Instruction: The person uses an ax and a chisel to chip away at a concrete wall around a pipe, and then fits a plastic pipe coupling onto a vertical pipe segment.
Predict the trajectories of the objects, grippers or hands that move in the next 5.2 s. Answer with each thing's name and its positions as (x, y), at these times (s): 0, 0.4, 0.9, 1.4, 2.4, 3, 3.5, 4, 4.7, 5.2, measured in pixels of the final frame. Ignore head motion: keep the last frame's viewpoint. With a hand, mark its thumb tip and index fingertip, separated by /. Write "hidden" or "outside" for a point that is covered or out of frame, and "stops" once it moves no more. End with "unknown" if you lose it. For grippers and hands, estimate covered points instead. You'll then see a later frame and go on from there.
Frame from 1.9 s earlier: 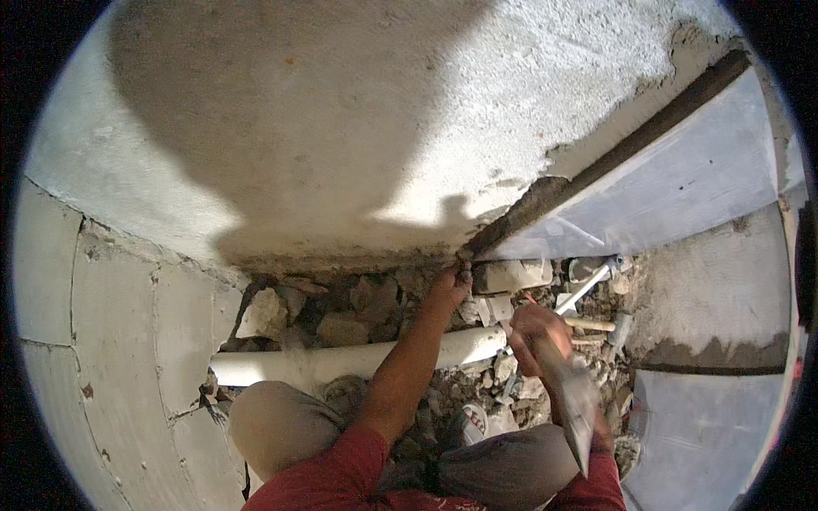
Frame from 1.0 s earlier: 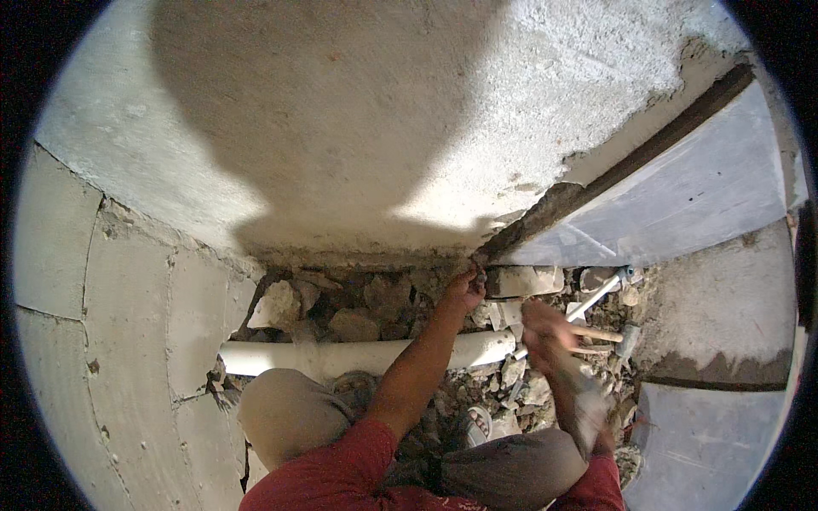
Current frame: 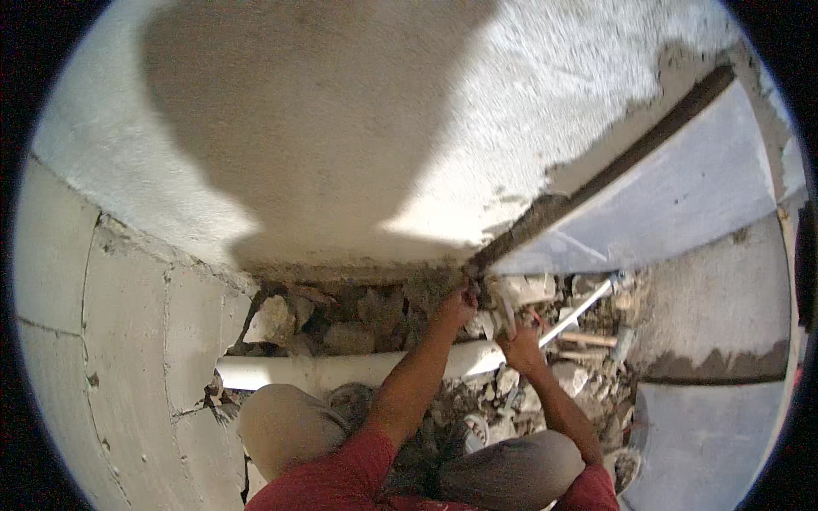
wooden-handled ax: (504, 313) (482, 320) (528, 380) (526, 379) (474, 387) (469, 315) (491, 337) (483, 375) (477, 359) (481, 337)
metal chisel: (472, 286) (464, 287) (476, 290) (475, 289) (485, 300) (457, 288) (490, 296) (479, 298) stops
left hand: (467, 277)/(469, 277) (472, 271)/(475, 274) (477, 305)/(473, 305) (474, 296)/(478, 302) (480, 289)/(487, 291) (462, 282)/(469, 284) (471, 291)/(476, 293) (477, 288)/(484, 291) (478, 291)/(487, 295) (470, 289)/(477, 295)
right hand: (499, 337)/(509, 323) (498, 349)/(508, 336) (517, 387)/(520, 383) (515, 390)/(519, 390) (504, 364)/(501, 347) (503, 341)/(510, 329) (503, 358)/(509, 344) (505, 385)/(507, 365) (503, 373)/(508, 356) (514, 353)/(518, 342)

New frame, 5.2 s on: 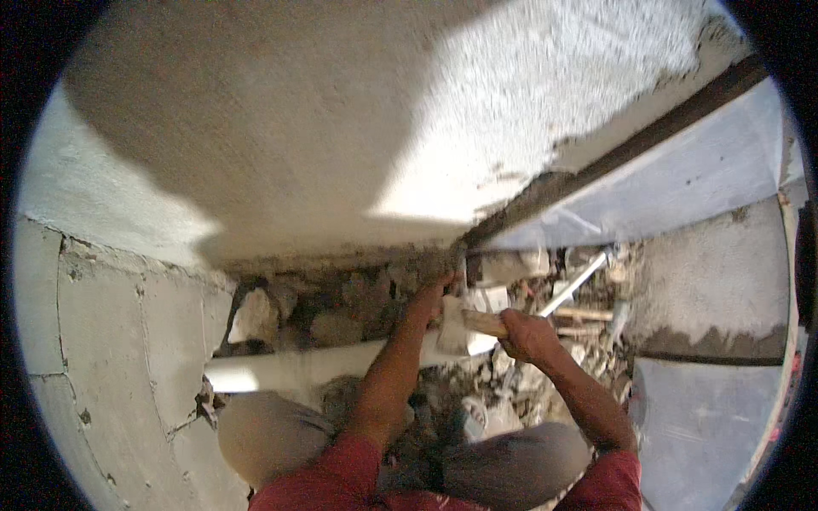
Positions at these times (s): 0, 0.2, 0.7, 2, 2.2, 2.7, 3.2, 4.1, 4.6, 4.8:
wooden-handled ax: (467, 322) (474, 409) (481, 319) (467, 388) (494, 309) (480, 319) (501, 356) (503, 334) (491, 303) (501, 381)
metal chisel: (458, 275) (462, 276) (468, 277) (469, 276) (473, 274) (466, 270) (468, 269) (481, 268) (474, 267) (471, 274)
left hand: (450, 268)/(458, 273) (462, 271)/(470, 277) (464, 272)/(471, 275) (468, 260)/(475, 269) (469, 261)/(475, 268) (467, 264)/(470, 274) (477, 281)/(480, 293) (469, 257)/(480, 260) stops
right hand: (503, 337)/(506, 324) (499, 361)/(497, 353) (510, 347)/(512, 333) (502, 366)/(499, 348) (513, 339)/(514, 323) (500, 347)/(508, 336) (509, 383)/(515, 367) (507, 338)/(517, 326) (502, 331)/(510, 319) (499, 364)/(501, 347)

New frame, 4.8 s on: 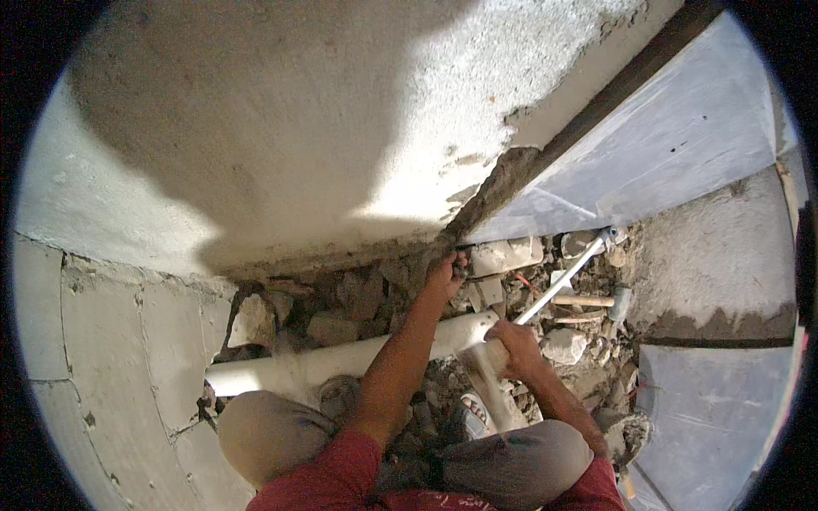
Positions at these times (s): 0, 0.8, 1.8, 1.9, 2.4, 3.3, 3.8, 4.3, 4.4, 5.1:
wooden-handled ax: (489, 373) (474, 390) (482, 339) (479, 336) (422, 357) (421, 336) (454, 396) (453, 330) (475, 330) (485, 411)
metal chisel: (458, 266) (446, 260) (453, 266) (451, 263) (442, 268) (441, 262) (461, 259) (445, 273) (457, 274) (436, 267)
left hand: (451, 250)/(462, 255) (443, 251)/(449, 254) (462, 276)/(456, 259) (460, 269)/(457, 256) (439, 256)/(450, 255) (435, 248)/(444, 251) (450, 251)/(456, 252) (441, 275)/(449, 278) (455, 275)/(464, 278) (437, 262)/(443, 260)
right hand: (487, 355)/(488, 338) (475, 348)/(476, 330) (493, 359)/(501, 345) (492, 357)/(499, 345) (470, 347)/(466, 326) (470, 333)/(471, 322) (481, 347)/(470, 325) (483, 346)/(490, 331) (499, 350)/(507, 336) (484, 360)/(477, 350)

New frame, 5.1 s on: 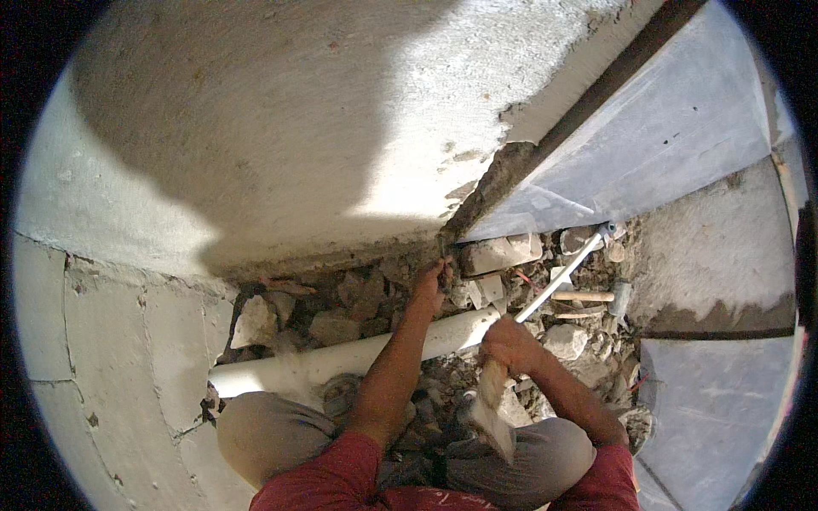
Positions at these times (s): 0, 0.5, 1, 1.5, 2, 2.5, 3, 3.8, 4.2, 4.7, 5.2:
wooden-handled ax: (491, 406) (471, 298) (439, 323) (457, 379) (483, 324) (482, 331) (483, 373) (463, 360) (454, 387) (473, 334) (483, 335)
metal chisel: (442, 266) (455, 261) (434, 261) (451, 260) (460, 268) (455, 260) (460, 268) (451, 266) (445, 266) (460, 263) (448, 286)
left hand: (443, 260)/(449, 259) (450, 257)/(456, 255) (433, 262)/(438, 260) (442, 251)/(449, 250) (455, 262)/(464, 265) (454, 266)/(461, 269) (463, 261)/(462, 263) (453, 259)/(455, 257) (443, 252)/(451, 255) (458, 252)/(466, 255) (449, 277)/(451, 280)
right hand: (490, 355)/(483, 346) (502, 311)/(507, 302) (475, 328)/(477, 315) (476, 343)/(471, 326) (501, 343)/(510, 334) (499, 356)/(507, 342) (494, 344)/(499, 332) (486, 350)/(487, 333) (481, 355)/(478, 338) (494, 325)/(497, 312) (481, 362)/(490, 351)

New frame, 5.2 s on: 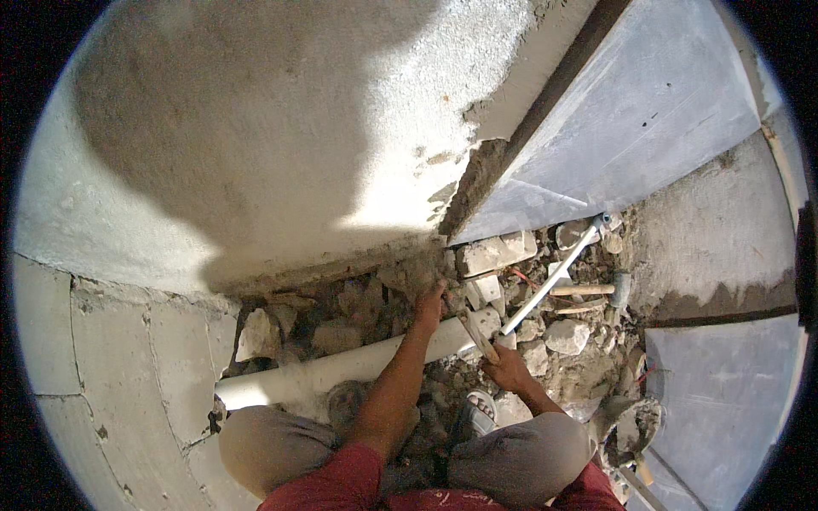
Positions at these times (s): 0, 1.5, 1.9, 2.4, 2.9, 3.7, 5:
wooden-handled ax: (481, 337) (526, 361) (514, 331) (532, 345) (499, 315) (512, 309) (497, 334)
metal chisel: (444, 291) (433, 267) (436, 266) (440, 268) (453, 276) (466, 267) (453, 279)
left hand: (444, 282)/(447, 285) (426, 257)/(432, 258) (430, 258)/(431, 255) (436, 257)/(439, 258) (450, 272)/(454, 276) (459, 259)/(465, 260) (448, 267)/(455, 270)
right hand: (480, 364)/(489, 353) (480, 333)/(482, 319) (486, 325)/(487, 308) (496, 329)/(496, 312) (490, 336)/(493, 331) (493, 332)/(499, 329) (495, 365)/(499, 361)

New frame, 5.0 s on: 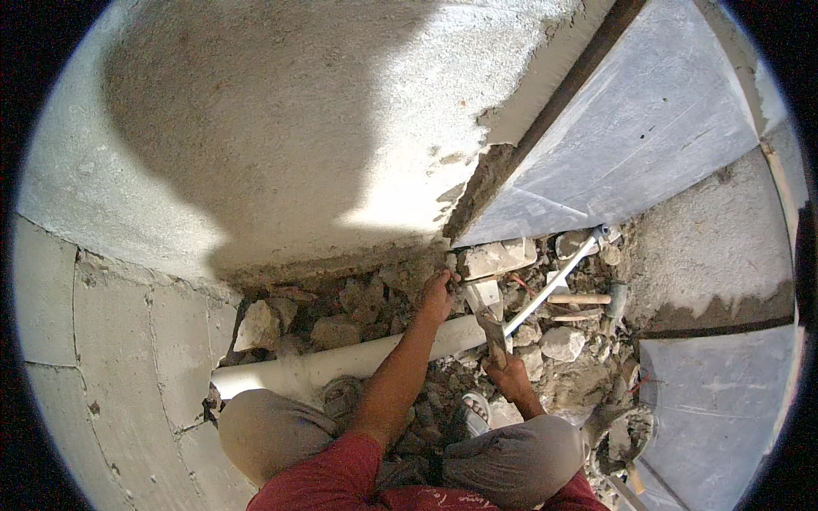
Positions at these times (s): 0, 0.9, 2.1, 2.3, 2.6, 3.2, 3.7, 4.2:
wooden-handled ax: (492, 336) (454, 280) (474, 269) (474, 290) (481, 276) (469, 278) (474, 285) (485, 337)
metal chisel: (451, 280) (409, 255) (456, 253) (438, 251) (465, 259) (440, 255) stops
left hand: (446, 267)/(453, 271) (401, 248)/(404, 246) (463, 244)/(466, 241) (432, 245)/(436, 242) (466, 235)/(472, 234) (435, 247)/(438, 244) (436, 248)/(438, 245) (435, 251)/(438, 254)
right hand: (489, 366)/(493, 363) (443, 318)/(454, 298) (483, 299)/(491, 294) (465, 315)/(474, 301) (490, 304)/(498, 291) (466, 309)/(469, 302) (470, 304)/(474, 291) (487, 368)/(491, 354)

